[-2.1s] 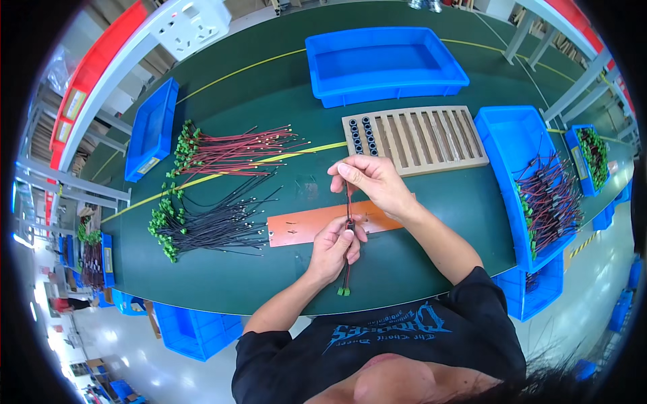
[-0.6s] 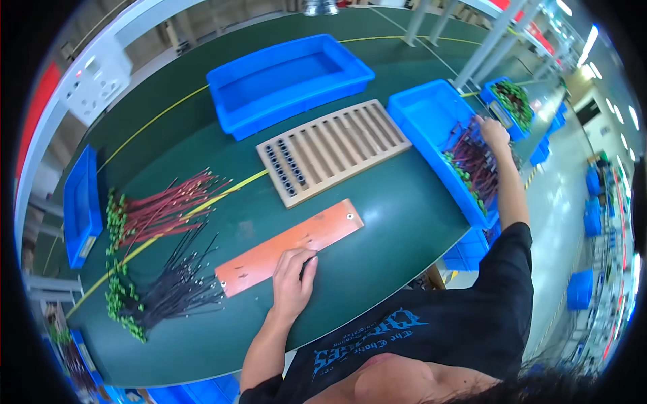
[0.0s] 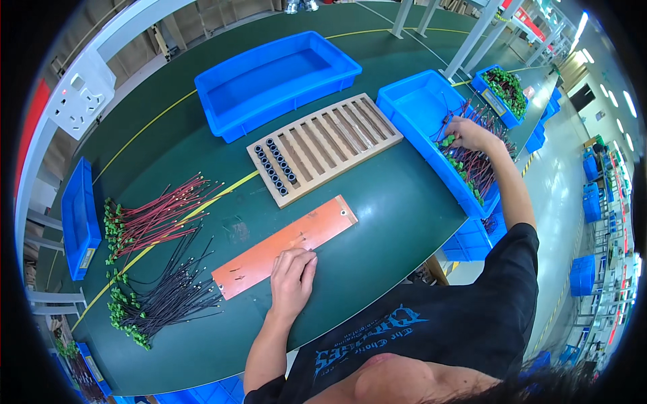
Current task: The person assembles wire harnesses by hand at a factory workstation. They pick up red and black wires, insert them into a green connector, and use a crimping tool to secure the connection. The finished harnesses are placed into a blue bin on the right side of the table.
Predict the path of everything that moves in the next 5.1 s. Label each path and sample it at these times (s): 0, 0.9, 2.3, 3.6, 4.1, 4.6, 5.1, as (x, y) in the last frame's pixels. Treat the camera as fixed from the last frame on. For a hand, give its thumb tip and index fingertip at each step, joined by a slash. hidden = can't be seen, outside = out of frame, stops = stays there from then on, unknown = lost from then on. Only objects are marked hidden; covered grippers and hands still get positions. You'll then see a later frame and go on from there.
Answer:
black cylindrical ferrite core: (294, 182) (294, 182) (302, 158) (327, 201) (307, 214) (309, 226) (308, 228)
red and black wire pair with green connectors: hidden hidden hidden (297, 239) (297, 245) (303, 244) (324, 219)
left hand: (314, 261)/(313, 257) (285, 261)/(283, 254) (117, 237)/(115, 231) (295, 250)/(299, 249) (296, 255)/(294, 247) (305, 251)/(304, 243) (306, 255)/(308, 251)
right hand: (454, 146)/(449, 136) (285, 179)/(293, 168) (287, 164)/(294, 156) (321, 203)/(315, 196) (320, 203)/(311, 208) (315, 223)/(305, 224) (320, 218)/(310, 223)

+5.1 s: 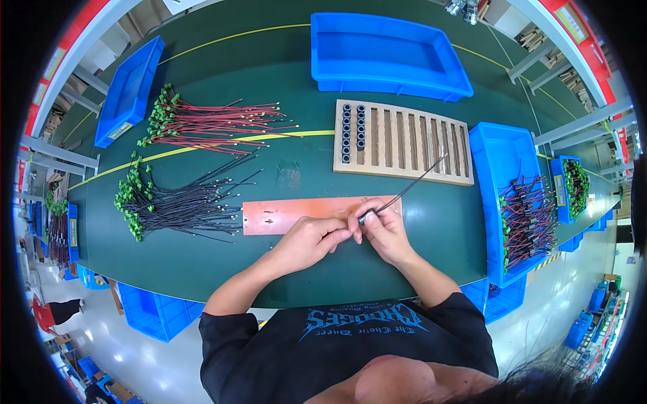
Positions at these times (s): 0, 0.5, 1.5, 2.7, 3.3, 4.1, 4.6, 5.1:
black cylindrical ferrite core: (367, 216) (357, 216) (333, 226) (335, 224) (334, 223) (333, 224) (321, 224) (324, 220)
red and black wire pair with green connectors: (377, 211) (364, 215) (342, 226) (344, 225) (343, 224) (343, 226) (336, 219) (324, 213)
left hand: (343, 234)/(345, 230) (299, 237)/(302, 218) (257, 216)/(261, 208) (261, 220)/(258, 187) (278, 242)/(277, 231) (266, 227)/(263, 215) (317, 263)/(334, 250) (279, 189)/(286, 176)
right hand: (375, 210)/(364, 208) (354, 221)/(344, 214) (331, 227)/(322, 222) (334, 225)/(324, 219) (334, 223)/(324, 219) (329, 228)/(321, 220) (315, 228)/(311, 217) (315, 224)/(313, 222)

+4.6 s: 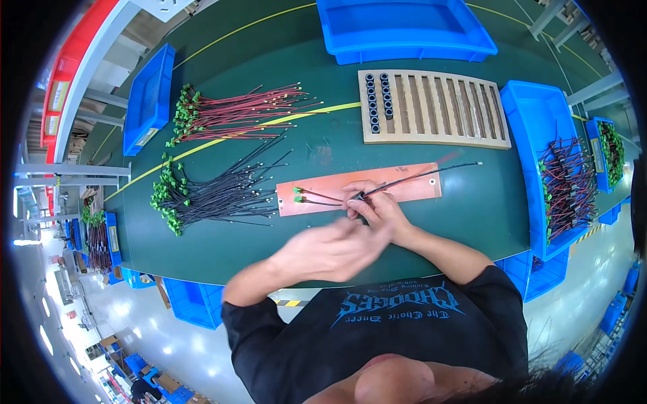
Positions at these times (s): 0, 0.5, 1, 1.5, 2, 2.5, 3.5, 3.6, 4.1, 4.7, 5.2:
black cylindrical ferrite core: (358, 198) (361, 194) (370, 184) (380, 173) (380, 173) (381, 175) (375, 189) (371, 188) (371, 186) (352, 187) (362, 181)
red and black wire pair with green connectors: (372, 192) (359, 186) (355, 189) (374, 170) (373, 170) (373, 174) (373, 179) (371, 182) (369, 180) (348, 177) (360, 173)
left hand: (354, 238)/(370, 224) (310, 166)/(315, 153) (342, 174)/(344, 168) (344, 170)/(345, 163) (351, 176)/(348, 170) (359, 185)/(353, 185) (365, 194)/(359, 193) (365, 194)/(355, 194) (365, 193)/(357, 193) (337, 176)/(346, 192) (352, 182)/(354, 170)
right hand: (352, 203)/(347, 192) (351, 199)/(350, 197) (361, 205)/(361, 191) (383, 170)/(379, 168) (384, 170)/(380, 167) (384, 173)/(378, 167) (377, 186)/(376, 178) (375, 186)/(374, 177) (377, 180)/(379, 174) (363, 186)/(366, 183) (380, 169)/(374, 169)

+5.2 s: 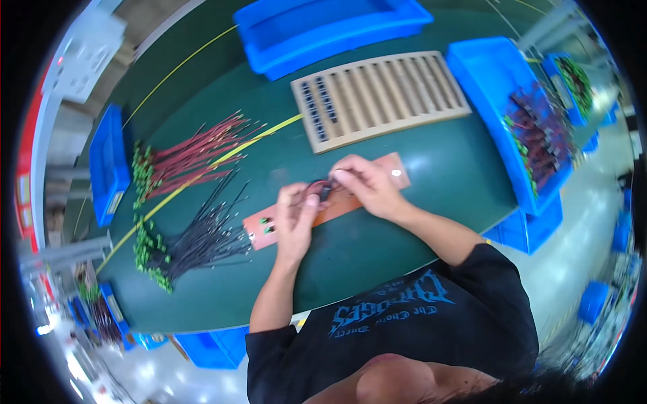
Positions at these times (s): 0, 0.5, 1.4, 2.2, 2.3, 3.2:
black cylindrical ferrite core: (323, 194) (331, 199) (336, 188) hidden hidden hidden
red and black wire pair with green connectors: (319, 187) (335, 191) (337, 189) (337, 199) (337, 199) (338, 191)
left hand: (313, 198)/(312, 185) (324, 196)/(328, 187) (335, 190)/(338, 188) (336, 189)/(339, 189) (336, 189)/(339, 189) (329, 201)/(330, 202)
right hand: (338, 177)/(332, 178) (350, 169)/(344, 170) (344, 176)/(338, 169) (342, 184)/(333, 180) (341, 184)/(333, 181) (344, 171)/(344, 179)

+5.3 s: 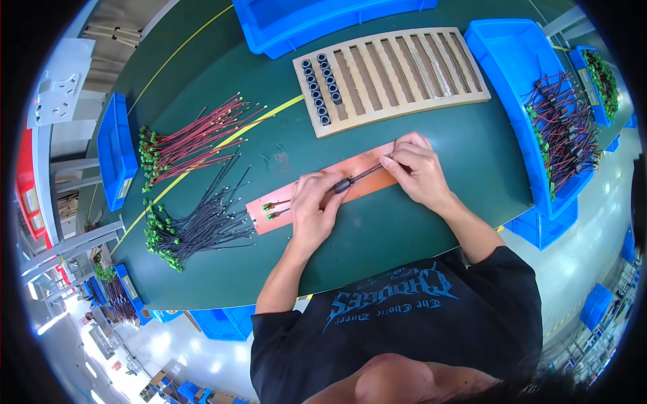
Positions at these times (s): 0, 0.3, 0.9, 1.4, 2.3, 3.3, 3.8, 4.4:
black cylindrical ferrite core: (342, 186) (341, 182) (344, 180) (342, 180) (338, 177) (347, 206) (341, 197) (337, 186)
red and black wire pair with green connectors: (348, 183) (349, 179) (346, 179) (342, 180) (344, 179) (351, 206) (346, 197) (339, 185)
left hand: (344, 191)/(339, 187) (344, 190)/(338, 178) (347, 187)/(342, 176) (382, 167)/(370, 172) (342, 185)/(337, 173) (352, 215)/(348, 200) (346, 208)/(344, 193) (341, 194)/(337, 179)
right hand: (384, 162)/(393, 164) (386, 160)/(395, 162) (388, 156)/(394, 157) (387, 156)/(393, 157) (389, 149)/(385, 154) (387, 180)/(392, 187) (397, 166)/(391, 173) (359, 161)/(350, 159)

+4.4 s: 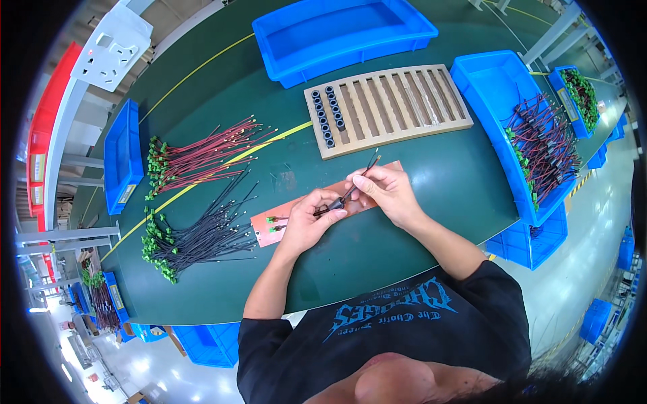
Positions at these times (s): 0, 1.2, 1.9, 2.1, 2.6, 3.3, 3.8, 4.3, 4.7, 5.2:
black cylindrical ferrite core: (337, 204) (319, 205) (529, 90) (534, 101) hidden hidden hidden hidden hidden hidden
red and black wire pair with green connectors: (339, 203) (317, 206) (529, 92) (531, 102) (497, 91) hidden hidden hidden hidden hidden
single red wire with green connector: hidden hidden hidden hidden hidden hidden hidden (175, 204) (203, 217) (202, 215)
left hand: (340, 212)/(336, 199) (324, 214)/(318, 189) (331, 234)/(339, 229) (329, 230)/(334, 225) (332, 228)/(335, 223) (327, 221)/(329, 216) (205, 182)/(205, 176) (175, 204)/(175, 198) (195, 226)/(192, 222) (195, 220)/(195, 217)
right hand: (358, 179)/(350, 179) (334, 203)/(323, 200) (541, 81)/(533, 78) (539, 95)/(531, 96) (504, 102)/(498, 82) (475, 116)/(469, 108) (393, 170)/(388, 170) (367, 140)/(368, 132) (365, 140)/(366, 134) (343, 125)/(348, 114)

